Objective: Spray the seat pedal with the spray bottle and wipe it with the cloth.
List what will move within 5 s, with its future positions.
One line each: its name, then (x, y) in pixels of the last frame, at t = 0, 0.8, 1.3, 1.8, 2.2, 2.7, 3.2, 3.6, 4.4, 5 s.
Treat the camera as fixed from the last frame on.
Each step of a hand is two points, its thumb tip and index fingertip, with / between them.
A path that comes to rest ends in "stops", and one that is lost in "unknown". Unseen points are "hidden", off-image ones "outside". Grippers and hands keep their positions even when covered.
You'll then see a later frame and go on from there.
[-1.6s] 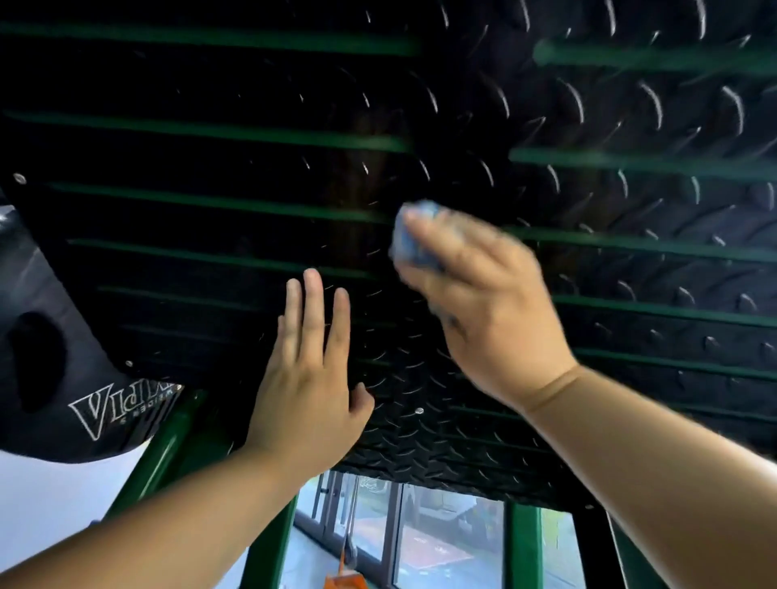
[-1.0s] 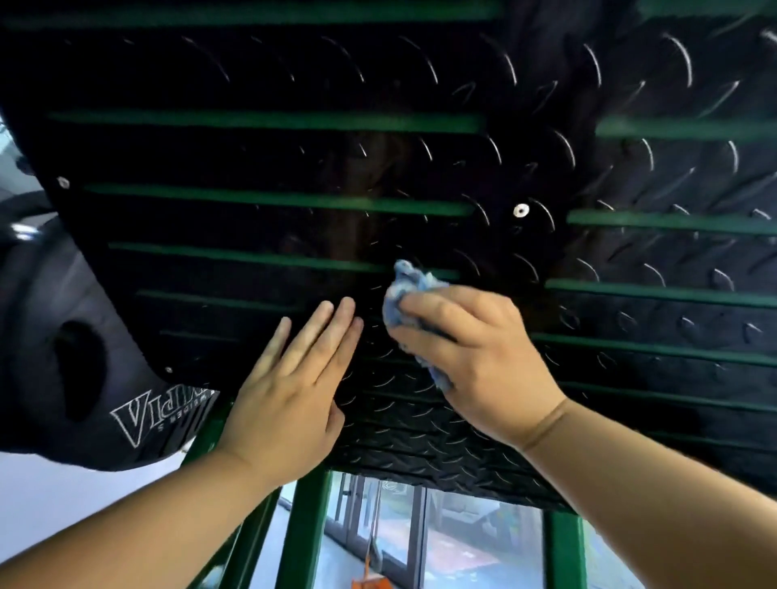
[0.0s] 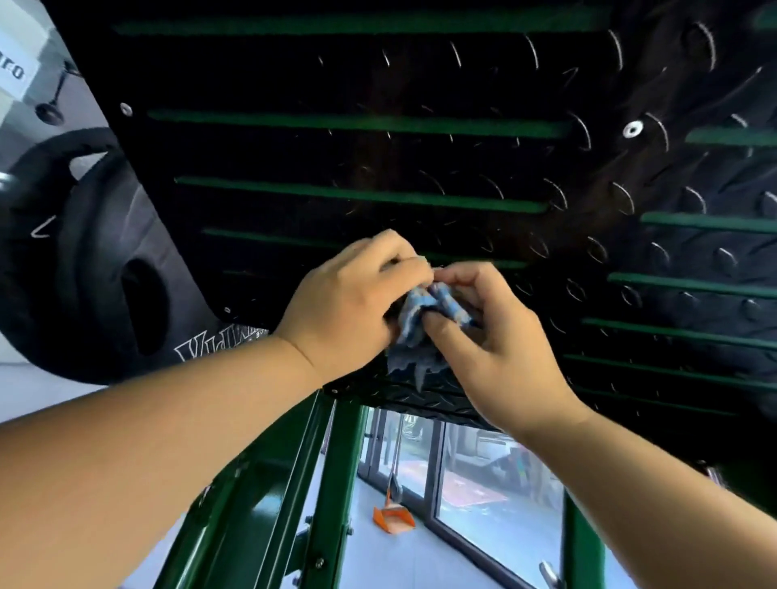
blue patterned cloth: (422, 328) (347, 260) (322, 299) (295, 325) (276, 284) (199, 236) (198, 291) (271, 323) (421, 354) (427, 359)
left hand: (408, 287)/(427, 259) (374, 310)/(386, 295) (311, 323)/(351, 321) (275, 338)/(307, 342) (273, 315)/(303, 305) (205, 282)/(218, 228) (228, 311)/(224, 300) (281, 345)/(257, 327) (411, 372)/(415, 357) (319, 367)/(328, 357)
right hand: (426, 312)/(429, 282) (438, 303)/(415, 222) (386, 274)/(359, 199) (348, 233)/(310, 165) (316, 260)/(289, 189) (301, 271)/(282, 197) (299, 286)/(280, 210) (390, 349)/(360, 290) (424, 402)/(407, 346) (380, 382)/(364, 369)

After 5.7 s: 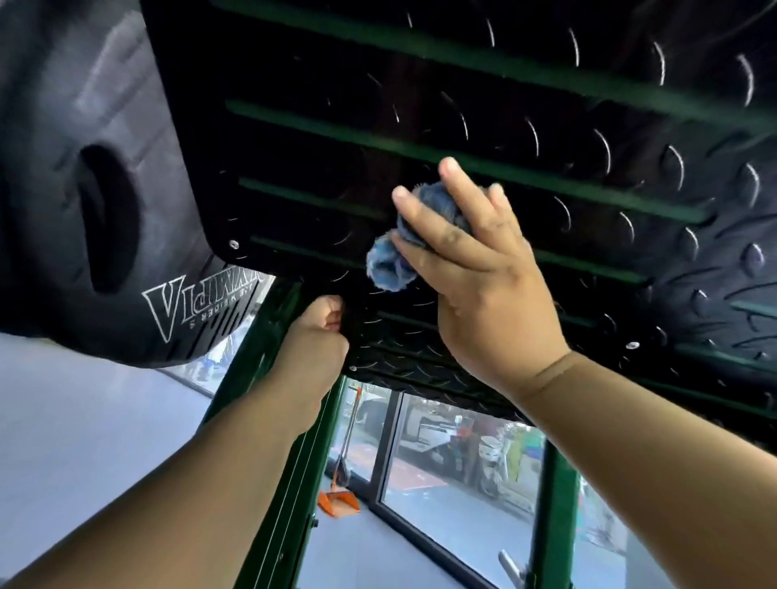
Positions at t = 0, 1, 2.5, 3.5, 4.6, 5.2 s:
blue patterned cloth: (419, 233) (592, 349) (330, 338) (429, 386) (453, 391) (564, 355)
left hand: (332, 358)/(363, 313) (464, 392)/(407, 356) (321, 321)/(353, 323) (408, 390)/(438, 375) (489, 387)/(483, 396) (590, 375)/(587, 390)
right hand: (438, 254)/(397, 240) (618, 362)/(608, 379) (383, 345)/(341, 325) (475, 422)/(492, 422) (477, 457)/(470, 379) (515, 460)/(515, 390)

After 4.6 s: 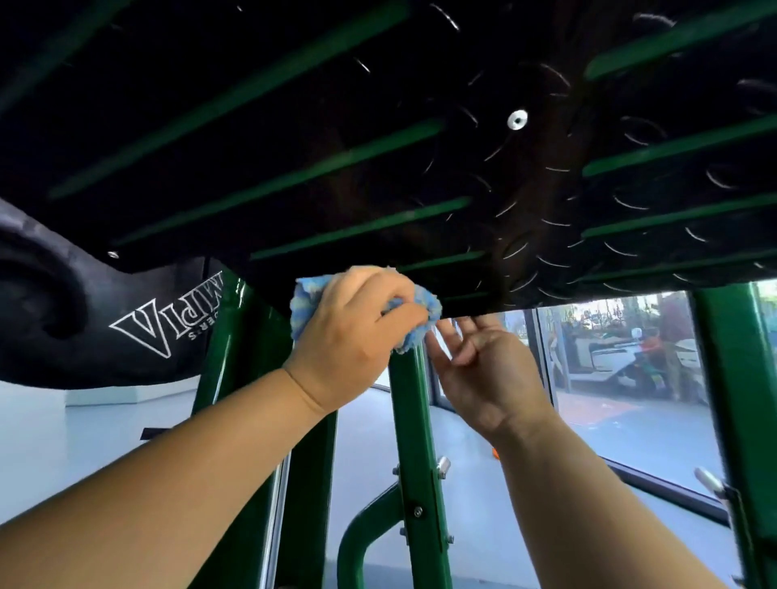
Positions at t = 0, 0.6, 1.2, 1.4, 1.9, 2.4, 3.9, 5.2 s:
blue patterned cloth: (362, 306) (437, 197) (495, 250) (426, 308) (270, 310) (427, 379) hidden hidden
left hand: (400, 285)/(420, 297) (494, 207)/(506, 230) (540, 272)/(541, 300) (503, 325)/(506, 347) (324, 329)/(338, 347) (428, 343)/(407, 331) unknown
right hand: (457, 371)/(444, 285) (500, 360)/(488, 275) (611, 335)/(635, 309) (621, 338)/(651, 325) (490, 342)/(515, 326) (448, 408)/(419, 375) unknown

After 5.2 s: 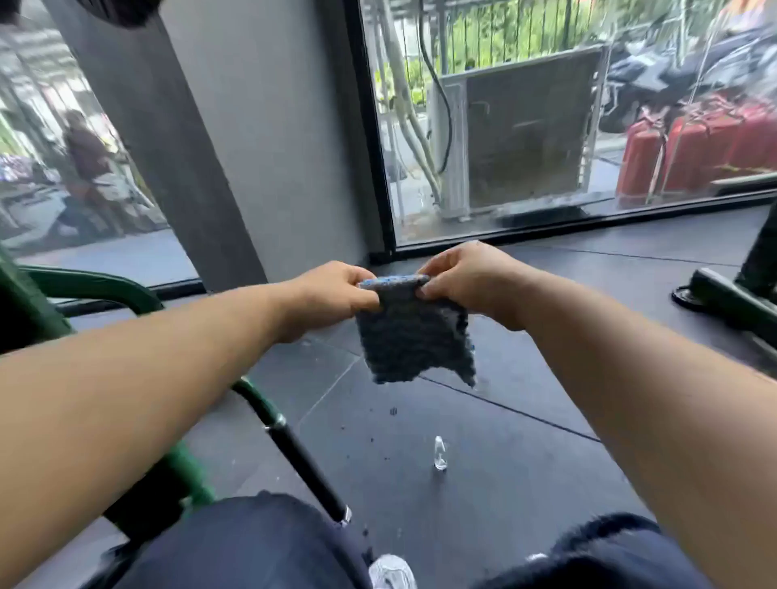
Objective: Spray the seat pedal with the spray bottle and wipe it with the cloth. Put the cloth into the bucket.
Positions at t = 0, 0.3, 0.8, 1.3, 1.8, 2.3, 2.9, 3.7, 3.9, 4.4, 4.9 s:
blue patterned cloth: (413, 328) (429, 361) (415, 403) (465, 331) (643, 126) outside hidden hidden hidden hidden hidden
small clear spray bottle: (439, 454) (439, 454) (447, 461) (522, 312) (716, 1) outside hidden hidden hidden hidden hidden
left hand: (382, 304)/(382, 306) (421, 331)/(427, 328) (419, 378)/(426, 362) (462, 299)/(473, 285) (646, 51)/(673, 7) outside unknown
right hand: (418, 291)/(405, 288) (444, 357)/(451, 360) (449, 458)/(443, 454) (506, 308)/(513, 318) (687, 18)/(661, 41) outside unknown

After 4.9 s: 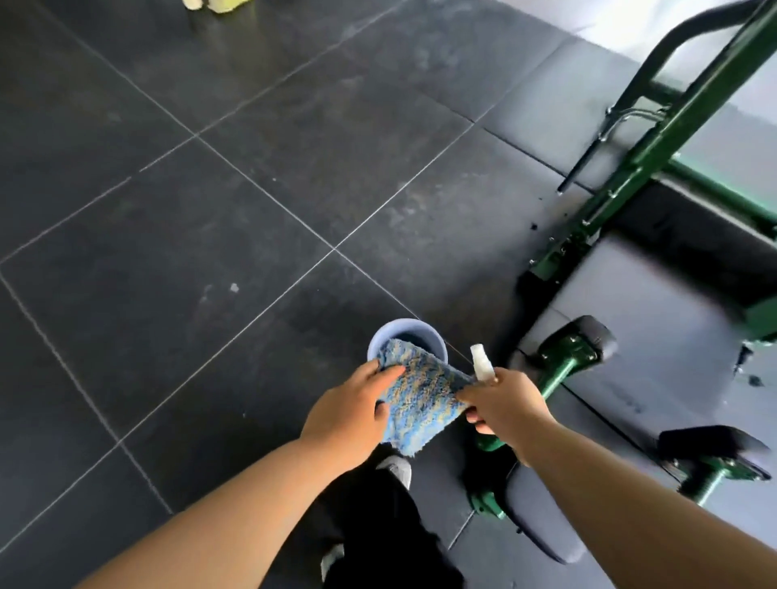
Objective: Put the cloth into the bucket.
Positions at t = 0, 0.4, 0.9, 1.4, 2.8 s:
blue patterned cloth: (419, 393) (422, 354) (407, 344) (407, 344) hidden
small clear spray bottle: (487, 379) (473, 344) (468, 353) (441, 413) (388, 452)
left hand: (382, 400)/(401, 359) (396, 336)/(416, 311) (380, 340)/(398, 317) (399, 386)/(408, 379) (382, 454)/(395, 447)
right hand: (460, 398)/(462, 397) (450, 352)/(455, 350) (446, 358)/(453, 355) (444, 394)/(440, 402) (407, 505)/(400, 501)

